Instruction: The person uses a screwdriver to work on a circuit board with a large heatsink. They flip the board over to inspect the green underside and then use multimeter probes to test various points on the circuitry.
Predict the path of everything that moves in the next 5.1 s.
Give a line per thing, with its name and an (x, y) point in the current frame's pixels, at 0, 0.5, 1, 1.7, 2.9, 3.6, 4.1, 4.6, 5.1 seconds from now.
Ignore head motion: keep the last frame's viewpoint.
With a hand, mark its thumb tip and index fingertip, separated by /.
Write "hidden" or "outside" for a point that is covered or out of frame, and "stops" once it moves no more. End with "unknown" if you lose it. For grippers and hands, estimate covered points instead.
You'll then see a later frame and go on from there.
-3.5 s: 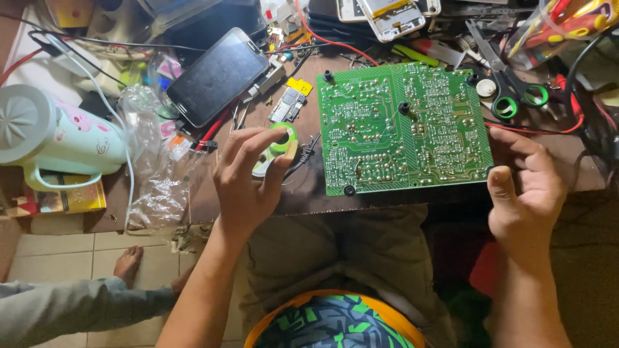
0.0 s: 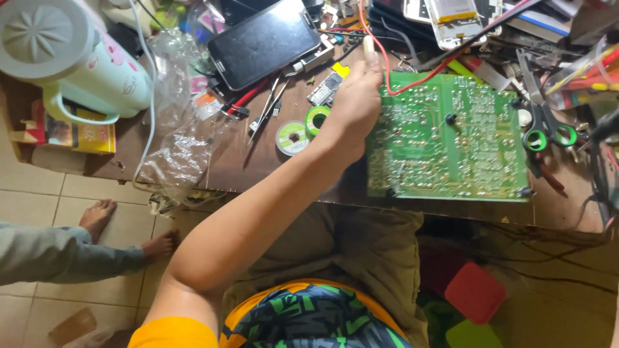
red multimeter probe: hidden hidden (328, 30) (456, 99) (514, 59) (527, 79) (489, 63) (480, 79) (478, 86)
black multimeter probe: hidden (532, 119) (328, 56) (410, 125) (356, 40) (351, 42) (356, 40) (364, 50) (367, 48)
left hand: (374, 57)/(383, 58) (292, 102)/(307, 86) (404, 135)/(362, 154) (426, 126)/(446, 94) (371, 31)/(387, 28) (367, 30)/(384, 28) (372, 36)/(367, 32) (379, 45)/(375, 49) (383, 45)/(375, 49)

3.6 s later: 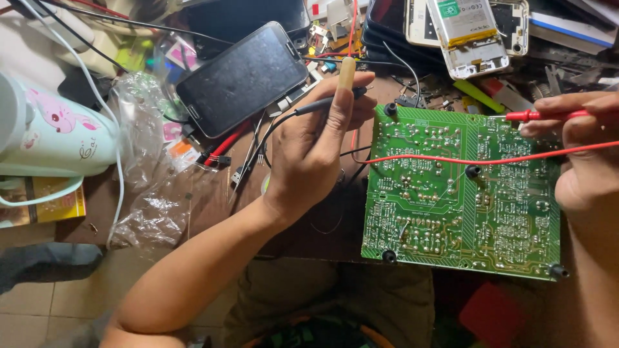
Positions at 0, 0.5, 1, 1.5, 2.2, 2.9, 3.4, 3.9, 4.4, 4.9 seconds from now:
red multimeter probe: (556, 115) (507, 110) (496, 130) (494, 140) (486, 146) (475, 139) (474, 138) (476, 140) (523, 138) (534, 246)
black multimeter probe: (329, 102) (333, 102) (347, 108) (349, 107) (350, 111) (356, 112) (357, 110) (354, 109) (333, 97) (347, 106)
left hand: (346, 93)/(371, 79) (354, 98)/(348, 92) (365, 103)/(360, 104) (368, 105)/(361, 106) (370, 106)/(363, 107) (379, 111)/(368, 111) (378, 110)/(368, 110) (375, 108)/(365, 109) (350, 90)/(343, 97) (365, 104)/(359, 106)
right hand: (586, 111)/(588, 103) (521, 121)/(523, 109) (501, 140)/(514, 121) (493, 152)/(492, 141) (492, 160)/(501, 147) (471, 152)/(488, 136) (475, 151)/(486, 135) (477, 155)/(490, 134) (525, 160)/(526, 142) (528, 253)/(539, 254)

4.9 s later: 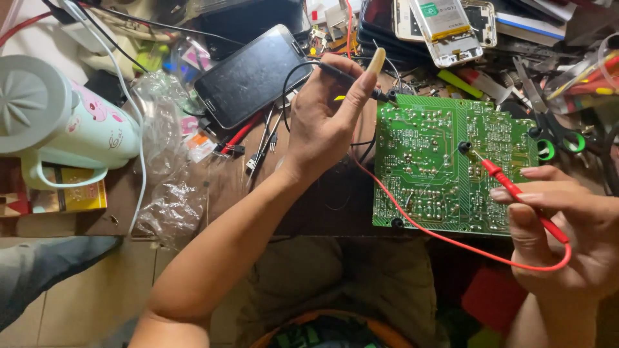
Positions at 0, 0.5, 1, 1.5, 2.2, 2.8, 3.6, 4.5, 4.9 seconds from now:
red multimeter probe: (519, 195) (540, 156) (508, 119) (496, 124) (490, 123) (486, 121) (485, 121) (485, 121) (499, 126)
black multimeter probe: (355, 81) (382, 98) (387, 101) (389, 103) (389, 104) (389, 105) (387, 102) stops
left hand: (371, 77)/(364, 82) (401, 101)/(396, 98) (405, 102)/(401, 101) (407, 104)/(401, 105) (407, 106)/(400, 105) (409, 108)/(399, 105) (404, 107)/(399, 106) (407, 106)/(399, 102) (406, 101)/(400, 94)
right hand: (516, 202)/(524, 201) (513, 157)/(522, 138) (484, 119)/(482, 106) (475, 129)/(471, 118) (469, 127)/(467, 117) (463, 128)/(464, 117) (460, 126)/(462, 119) (460, 127)/(462, 120) (475, 126)/(474, 123)

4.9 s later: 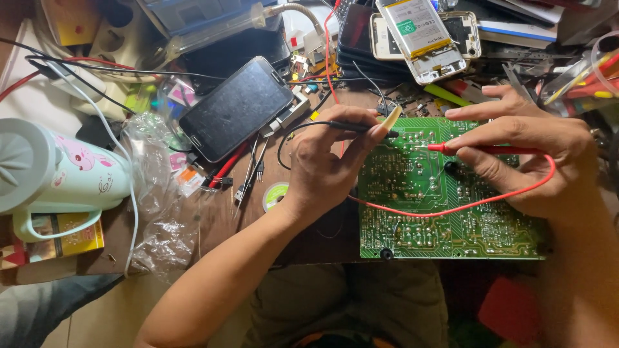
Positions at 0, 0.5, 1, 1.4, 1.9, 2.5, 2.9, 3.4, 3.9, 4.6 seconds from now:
black multimeter probe: (362, 129) (374, 133) stops
left hand: (380, 131)/(374, 123) (392, 135)/(385, 130) (392, 140)/(384, 135) stops
right hand: (457, 150)/(455, 147) (461, 139)/(462, 138) (456, 142)/(456, 141) (452, 146)/(448, 140) (449, 148)/(448, 142) (450, 148)/(448, 144) (449, 148)/(446, 144) (450, 149)/(447, 144) (449, 148)/(446, 143) (463, 138)/(460, 142)

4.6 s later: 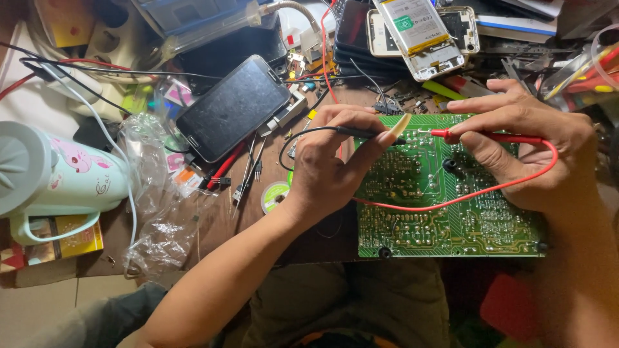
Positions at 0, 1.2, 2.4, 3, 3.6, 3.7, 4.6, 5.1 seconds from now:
red multimeter probe: (486, 136) (480, 137) (499, 140) (491, 136) (502, 144) (497, 145) (491, 143) (509, 144)
black multimeter probe: (370, 135) (374, 138) (384, 136) (383, 137) (380, 130) (382, 130) (383, 130) (394, 135)
left hand: (389, 137)/(382, 134) (394, 139)/(387, 136) (403, 140)/(398, 135) (403, 139)/(397, 136) (398, 135)/(393, 130) (399, 134)/(396, 128) (400, 132)/(395, 126) (414, 142)/(410, 130)
right hand: (460, 134)/(457, 139) (454, 138)/(451, 139) (475, 129)/(476, 140) (463, 131)/(457, 135) (473, 134)/(472, 145) (470, 137)/(469, 145) (466, 137)/(461, 142) (485, 130)/(486, 144)

